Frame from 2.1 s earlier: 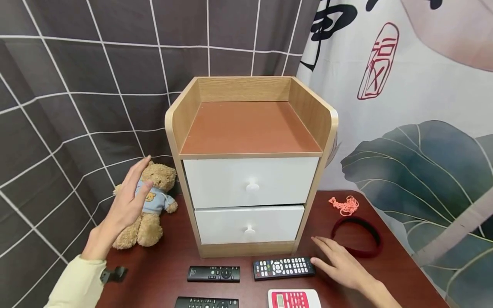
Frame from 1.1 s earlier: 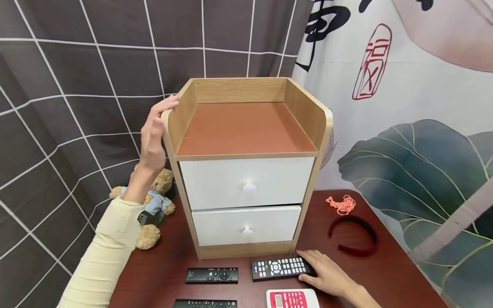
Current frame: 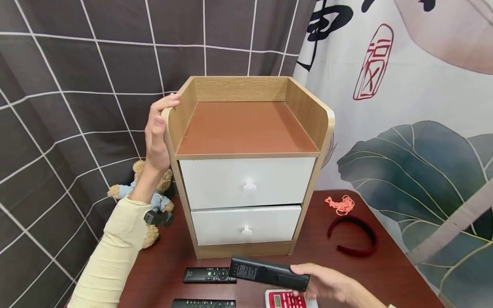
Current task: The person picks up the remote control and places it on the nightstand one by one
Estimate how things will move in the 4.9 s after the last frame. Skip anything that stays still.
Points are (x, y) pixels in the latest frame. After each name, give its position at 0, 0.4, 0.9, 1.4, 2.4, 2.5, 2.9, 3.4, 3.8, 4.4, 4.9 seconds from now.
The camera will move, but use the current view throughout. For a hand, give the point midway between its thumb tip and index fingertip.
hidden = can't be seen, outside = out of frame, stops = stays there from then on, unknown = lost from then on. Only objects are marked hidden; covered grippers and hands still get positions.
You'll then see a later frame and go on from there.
black remote with white buttons: (270, 274) (258, 288) (275, 265) (295, 192) (275, 113) (276, 114) (277, 123) (270, 127) stops
right hand: (292, 278) (284, 300) (299, 284) (317, 217) (292, 129) (289, 129) (288, 132) (294, 168) (296, 253) (295, 307) (295, 300)

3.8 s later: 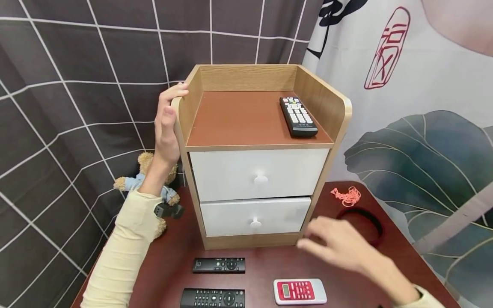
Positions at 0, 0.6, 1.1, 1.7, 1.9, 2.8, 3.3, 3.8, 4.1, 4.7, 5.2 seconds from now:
white and red remote: (299, 291) (298, 291) (296, 283) (286, 263) (285, 259) (289, 212) (295, 169) (266, 117) (263, 101) (261, 117) (265, 117)
right hand: (307, 245) (305, 298) (304, 290) (295, 272) (293, 267) (294, 215) (301, 170) (274, 119) (268, 106) (261, 117) (214, 157)

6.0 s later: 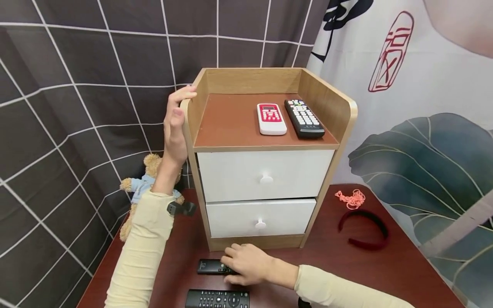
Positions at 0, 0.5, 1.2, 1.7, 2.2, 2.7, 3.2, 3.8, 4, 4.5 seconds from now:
short slim black remote: (222, 267) (224, 267) (221, 275) (222, 246) (236, 225) (251, 178) (246, 105) (240, 130) (241, 131) (236, 121)
right hand: (228, 273) (231, 276) (232, 279) (232, 250) (253, 226) (267, 179) (250, 107) (234, 113) (235, 109) (216, 144)

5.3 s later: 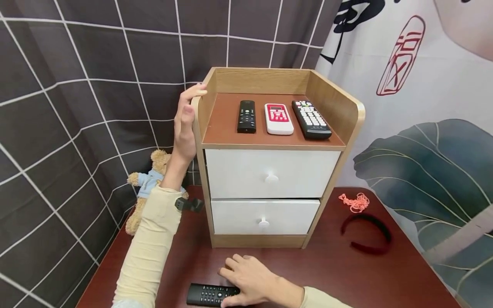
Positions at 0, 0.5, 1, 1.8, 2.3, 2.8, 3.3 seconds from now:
long black remote with round pad: (218, 296) (217, 298) (221, 297) (257, 228) (247, 117) (221, 122) (223, 120)
right hand: (222, 291) (220, 303) (220, 302) (250, 221) (240, 106) (220, 105) (221, 100)

